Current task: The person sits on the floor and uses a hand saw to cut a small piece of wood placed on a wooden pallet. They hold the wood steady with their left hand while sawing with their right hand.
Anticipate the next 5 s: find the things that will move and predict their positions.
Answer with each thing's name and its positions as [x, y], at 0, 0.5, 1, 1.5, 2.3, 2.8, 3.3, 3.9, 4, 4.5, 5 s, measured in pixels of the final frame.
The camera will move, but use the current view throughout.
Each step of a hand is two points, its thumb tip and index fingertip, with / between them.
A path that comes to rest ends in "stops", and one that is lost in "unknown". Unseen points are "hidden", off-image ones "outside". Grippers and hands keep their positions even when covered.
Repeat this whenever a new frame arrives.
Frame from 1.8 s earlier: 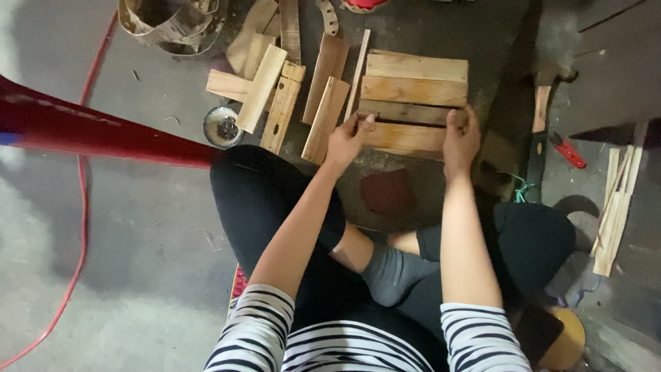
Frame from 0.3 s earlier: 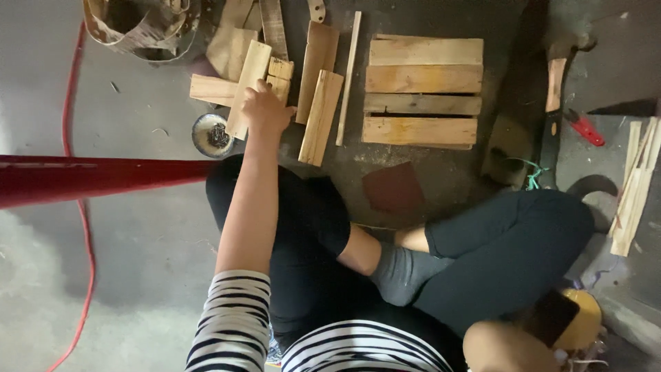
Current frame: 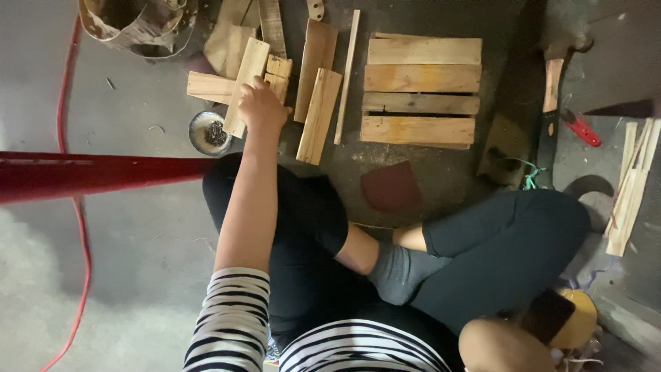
small wooden plank with holes: [274, 93] [274, 88] [278, 73] [439, 65] [439, 59] [422, 52] [413, 60] [416, 57] [420, 51] [414, 45] [412, 43]
hand saw with wooden handle: [508, 124] [508, 124] [508, 124] [508, 124] [505, 116] [549, 102] [442, 132] [448, 138] [451, 137] [447, 133] [446, 130]
left hand: [290, 110]/[260, 88] [289, 108]/[261, 84] [292, 90]/[261, 66] [426, 79]/[429, 47] [446, 66]/[436, 30] [437, 64]/[424, 25] [429, 63]/[416, 30] [432, 57]/[422, 31] [432, 55]/[425, 27] [433, 52]/[423, 22] [431, 52]/[420, 23]

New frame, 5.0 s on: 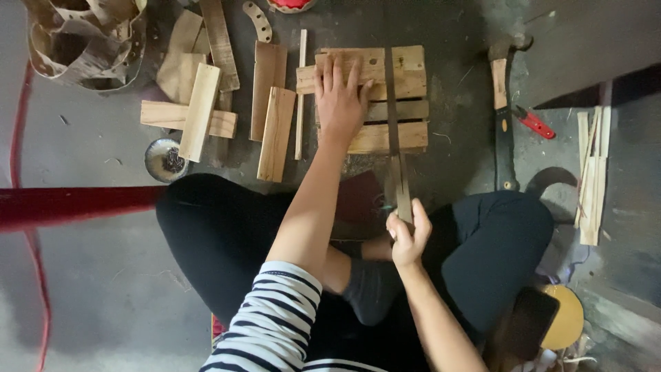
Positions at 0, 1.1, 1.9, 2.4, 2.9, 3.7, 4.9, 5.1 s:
right hand: [393, 218]/[398, 226] [397, 218]/[400, 226] [394, 210]/[398, 219] [395, 212]/[399, 220] [395, 208]/[399, 218] [389, 206]/[394, 211] stops

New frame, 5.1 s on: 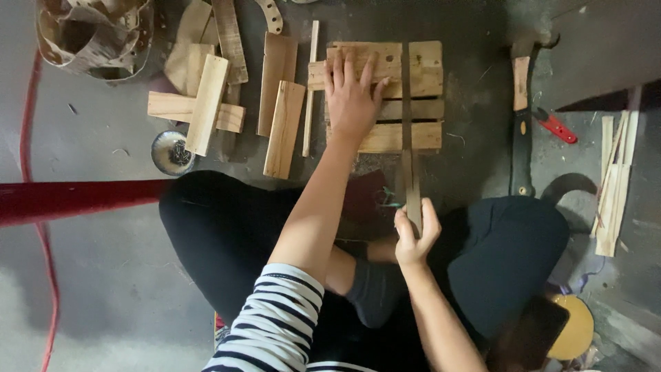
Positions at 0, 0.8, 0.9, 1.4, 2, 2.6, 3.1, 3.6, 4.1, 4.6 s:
hand saw with wooden handle: [408, 148] [408, 146] [408, 150] [408, 148] [407, 141] [407, 141] [408, 145] [407, 148] [407, 142] [407, 126]
right hand: [402, 214]/[403, 218] [402, 213]/[404, 217] [403, 219]/[404, 223] [401, 216]/[405, 222] [400, 208]/[405, 215] [400, 209]/[404, 215] [401, 211]/[404, 216] [401, 214]/[405, 221] [402, 209]/[404, 214] [401, 186]/[406, 192]

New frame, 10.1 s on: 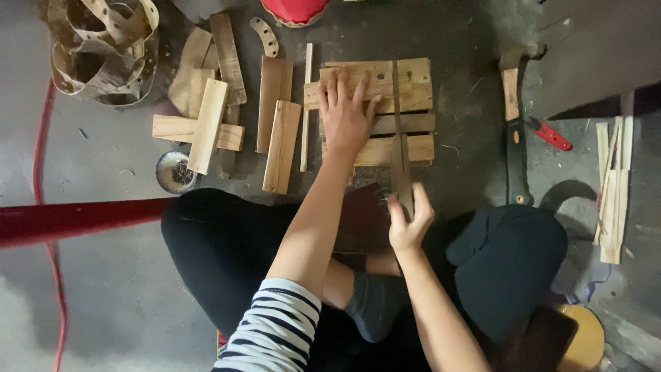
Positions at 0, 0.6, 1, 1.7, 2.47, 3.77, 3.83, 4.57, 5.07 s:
small wooden plank with holes: [355, 92] [357, 95] [356, 95] [365, 146] [365, 146] [354, 92] stops
hand saw with wooden handle: [399, 138] [401, 136] [400, 138] [405, 150] [406, 110] [397, 136] stops
left hand: [378, 95]/[366, 70] [382, 97]/[367, 75] [381, 92]/[365, 70] outside [465, 331]/[464, 217] [377, 95]/[364, 69] stops
right hand: [392, 196]/[399, 202] [395, 195]/[400, 198] [395, 195]/[399, 200] [402, 206]/[404, 208] [413, 204]/[413, 208] [393, 194]/[398, 200] [393, 197]/[398, 203] [394, 198]/[403, 206] [392, 193]/[400, 199]

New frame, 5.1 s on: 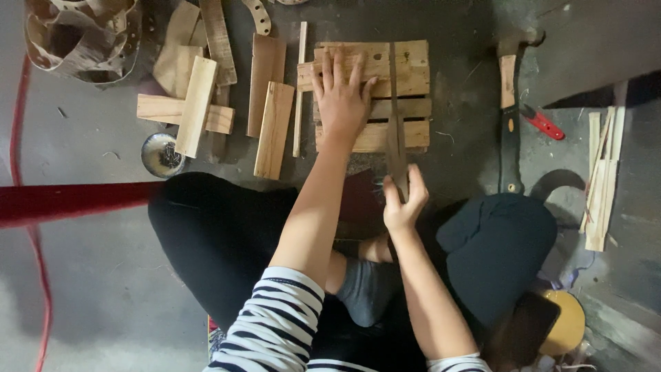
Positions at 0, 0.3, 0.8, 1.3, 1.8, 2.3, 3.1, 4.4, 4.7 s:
hand saw with wooden handle: [395, 119] [396, 130] [396, 125] [397, 122] [412, 126] [437, 130] [434, 129] [401, 132] [397, 129]
left hand: [375, 76]/[361, 50] [375, 79]/[362, 51] [375, 78]/[362, 51] [375, 77]/[363, 50] [376, 78]/[364, 50] [366, 75]/[365, 59] [387, 78]/[375, 36] [371, 74]/[362, 49] [371, 74]/[361, 48]
right hand: [389, 178]/[397, 184] [391, 196]/[401, 204] [391, 189]/[401, 197] [392, 184]/[400, 189] [405, 190]/[406, 196] [423, 192]/[426, 199] [421, 193]/[423, 202] [400, 203]/[410, 211] [393, 197]/[401, 203]

